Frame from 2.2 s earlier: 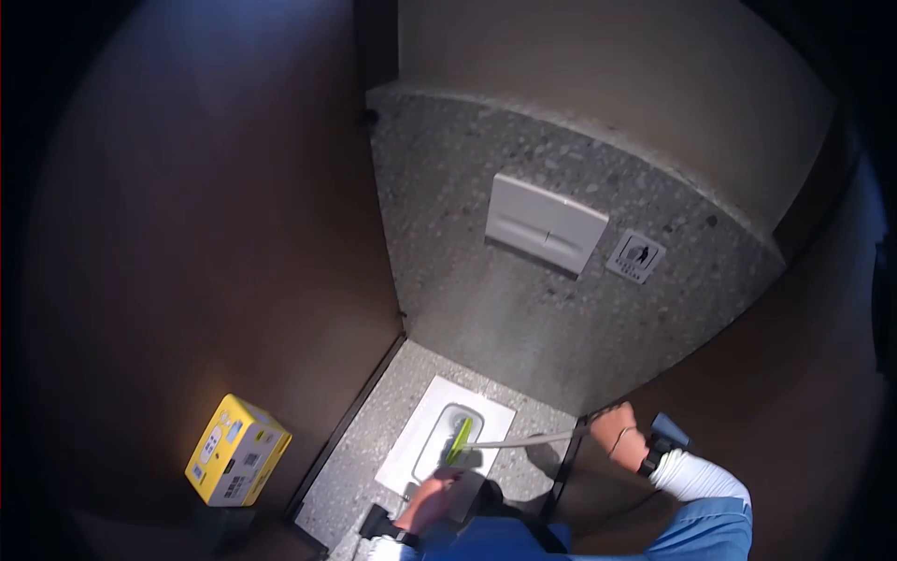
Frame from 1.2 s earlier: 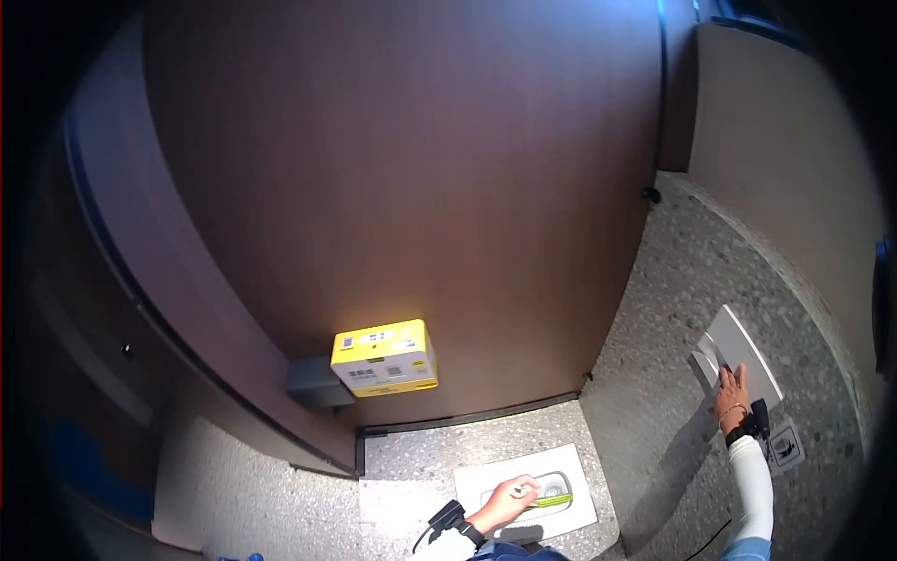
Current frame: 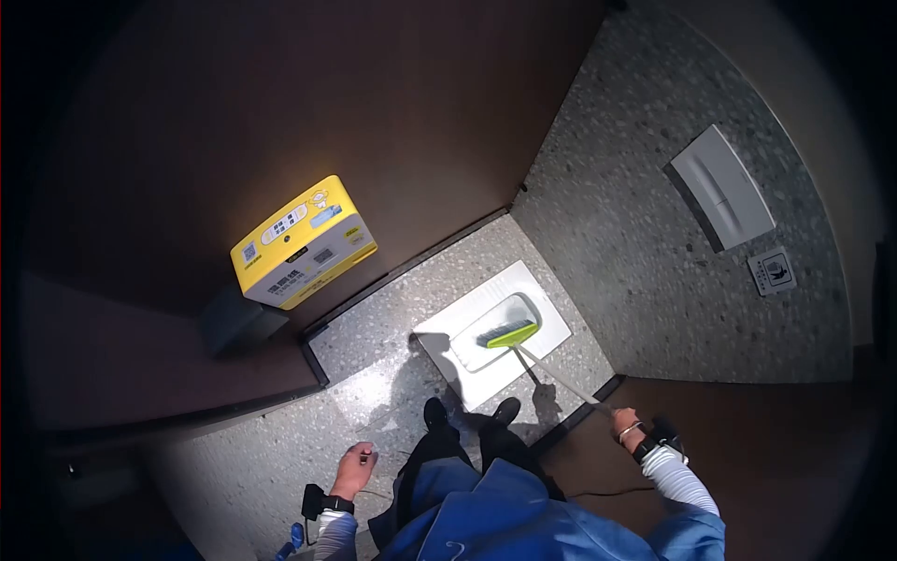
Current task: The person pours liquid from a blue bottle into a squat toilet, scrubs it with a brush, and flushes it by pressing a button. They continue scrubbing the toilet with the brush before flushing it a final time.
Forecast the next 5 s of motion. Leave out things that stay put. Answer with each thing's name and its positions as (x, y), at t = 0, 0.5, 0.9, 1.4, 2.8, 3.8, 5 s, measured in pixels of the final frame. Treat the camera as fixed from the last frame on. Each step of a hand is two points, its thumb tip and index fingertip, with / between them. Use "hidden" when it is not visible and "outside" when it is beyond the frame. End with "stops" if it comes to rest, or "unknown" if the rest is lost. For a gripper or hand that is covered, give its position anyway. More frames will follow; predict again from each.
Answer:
green broom with white handle: (559, 379) (562, 371) (567, 363) (527, 434) (446, 414) (502, 372) (552, 417)
left hand: (377, 457)/(372, 447) (394, 468)/(391, 457) (388, 477)/(383, 467) (344, 418)/(346, 407) (309, 400)/(314, 390) (299, 394)/(303, 383) (427, 424)/(429, 411)
right hand: (611, 422)/(612, 420) (609, 408)/(610, 409) (600, 391)/(602, 393) (550, 524)/(553, 512) (446, 490)/(449, 487) (512, 445)/(514, 437) (592, 482)/(589, 471)

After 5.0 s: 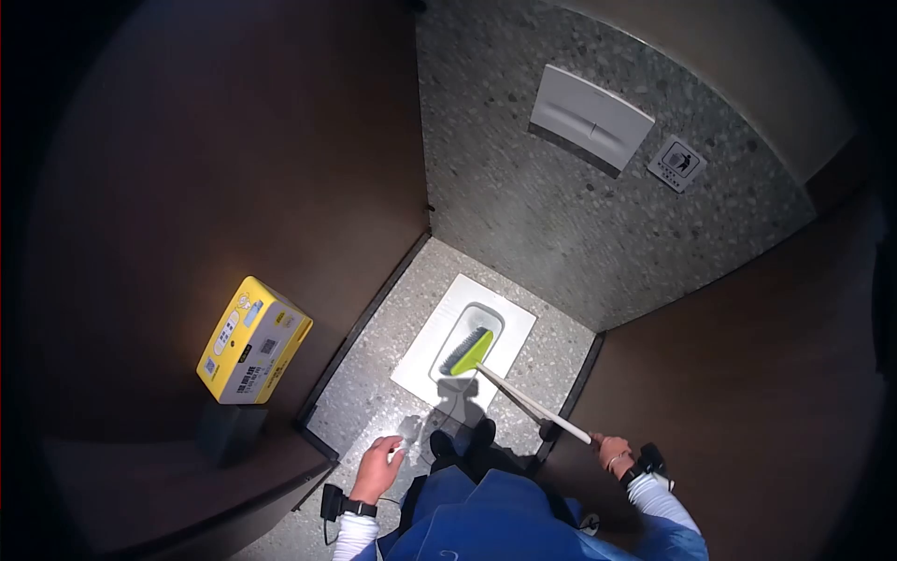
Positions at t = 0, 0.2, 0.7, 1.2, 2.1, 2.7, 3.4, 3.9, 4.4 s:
green broom with white handle: (531, 403) (549, 396) (509, 343) (471, 331) (505, 360) (511, 381) (531, 344) (526, 356) (525, 359)
left hand: (401, 453)/(399, 442) (445, 443)/(444, 430) (528, 344)/(524, 346) (467, 342)/(470, 348) (460, 392)/(442, 365) (376, 503)/(369, 495) (405, 513)/(397, 505) stops
right hand: (598, 445)/(592, 436) (635, 422)/(635, 420) (553, 246)/(561, 238) (586, 150)/(574, 136) (514, 368)/(513, 372) (579, 393)/(580, 389) (589, 350)/(592, 353) (585, 363)/(589, 363) (583, 370)/(586, 373)

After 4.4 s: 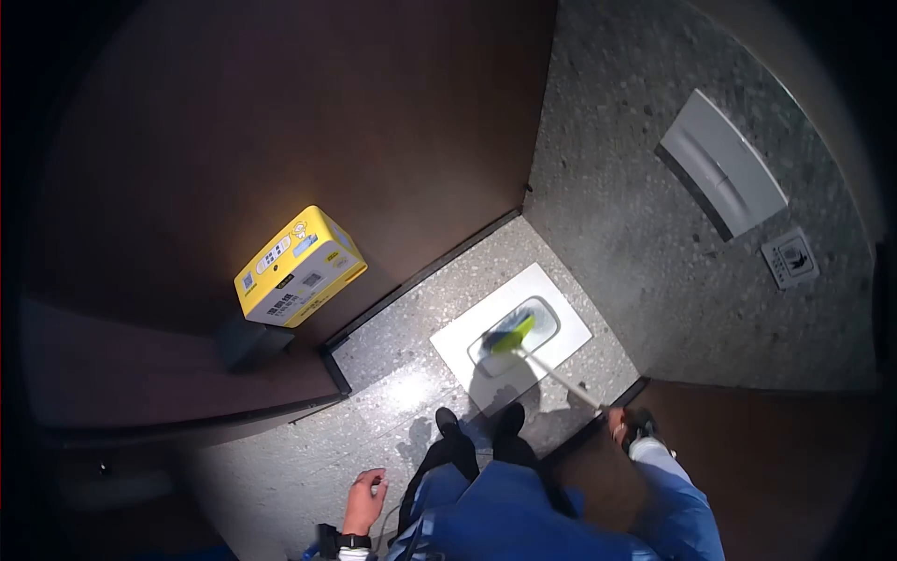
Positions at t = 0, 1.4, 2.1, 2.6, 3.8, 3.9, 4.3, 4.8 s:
green broom with white handle: (563, 380) (510, 365) (465, 391) (482, 462) (509, 387) (506, 391) (505, 426) (574, 370)
left hand: (385, 483)/(381, 473) (292, 411)/(295, 402) (308, 410)/(312, 399) (315, 403)/(320, 393) (271, 416)/(273, 406) (269, 415)/(271, 404) (276, 422)/(277, 412) (353, 451)/(351, 442)
right hand: (611, 417)/(613, 420) (527, 453)/(527, 439) (475, 486)/(479, 469) (484, 554)/(487, 532) (519, 432)/(523, 437) (514, 441)/(519, 446) (548, 500)/(551, 497) (634, 394)/(637, 394)

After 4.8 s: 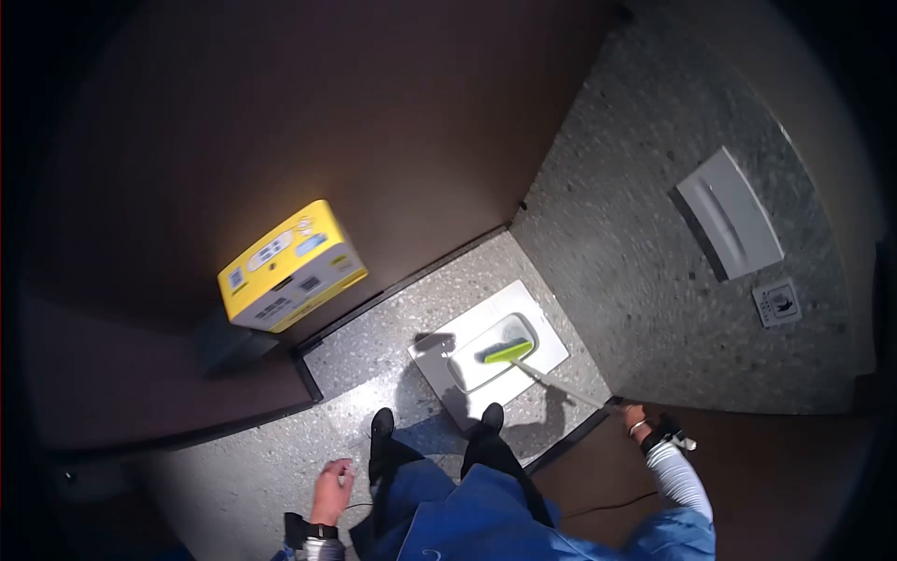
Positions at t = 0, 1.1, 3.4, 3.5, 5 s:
green broom with white handle: (563, 390) (593, 364) hidden hidden (144, 538)
dark brown stall door: (147, 393) (147, 393) (147, 393) (147, 393) (175, 429)
left hand: (352, 475)/(349, 464) (439, 480)/(433, 469) unknown
right hand: (622, 414)/(623, 414) (644, 382)/(645, 383) unknown

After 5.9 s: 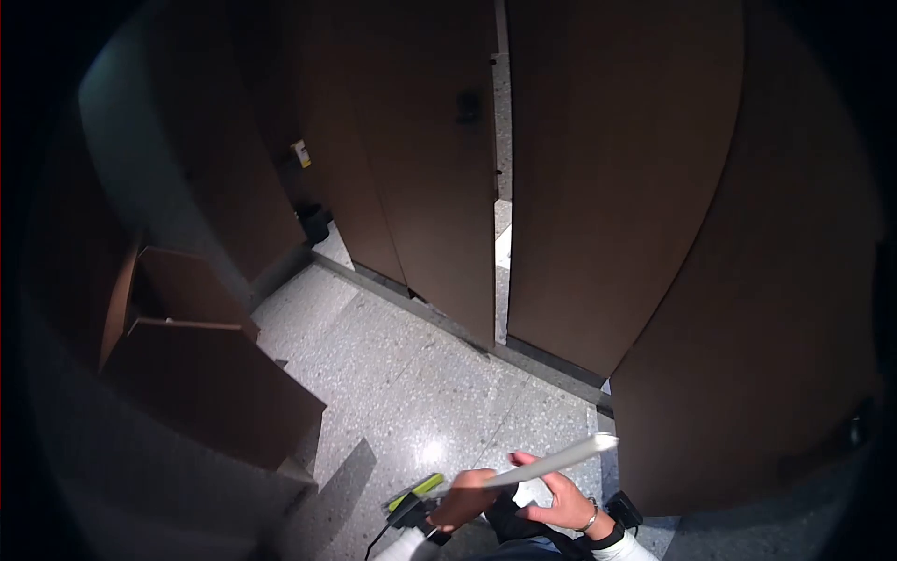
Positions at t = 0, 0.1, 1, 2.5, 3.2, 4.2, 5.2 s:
green broom with white handle: (498, 480) (531, 431) (542, 304) (488, 200) (514, 208) (517, 194) (490, 198)
dark brown stall door: (435, 175) (435, 175) (428, 149) hidden hidden hidden hidden
left hand: (501, 488)/(495, 492) (521, 450)/(523, 442) (461, 261)/(463, 252) (465, 177)/(465, 178) (474, 155)/(474, 157) (455, 146)/(455, 147) (448, 146)/(448, 147)
right hand: (525, 503)/(525, 464) (545, 435)/(540, 432) (549, 291)/(547, 313) (479, 210)/(476, 213) (501, 214)/(507, 216) (509, 205)/(516, 207) (495, 200)/(497, 206)

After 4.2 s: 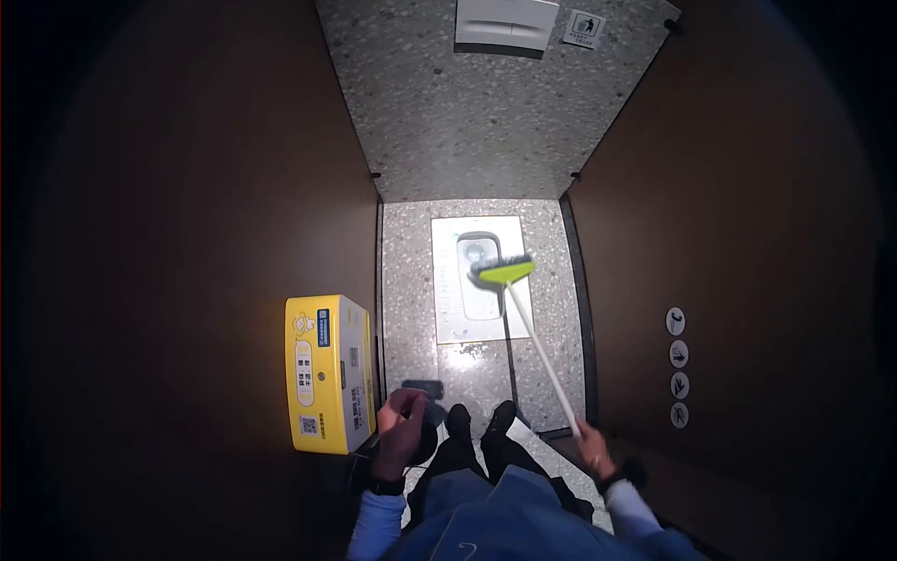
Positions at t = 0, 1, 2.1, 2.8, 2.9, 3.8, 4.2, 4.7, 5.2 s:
green broom with white handle: (540, 352) (505, 391) (516, 282) (565, 251) (581, 267) (568, 298) (596, 390) (557, 303) (606, 310)
left hand: (424, 399)/(423, 396) (408, 410)/(409, 408) (425, 411)/(423, 408) (474, 376)/(472, 372) (464, 380)/(462, 375) (442, 399)/(439, 393) (431, 406)/(429, 403) (413, 416)/(411, 410) (401, 433)/(399, 428)
right hand: (575, 435)/(576, 418) (562, 455)/(558, 446) (581, 332)/(575, 326) (621, 295)/(615, 288) (631, 318)/(624, 311) (616, 361)/(612, 356) (665, 458)/(655, 442) (618, 370)/(615, 360) (678, 338)/(669, 332)

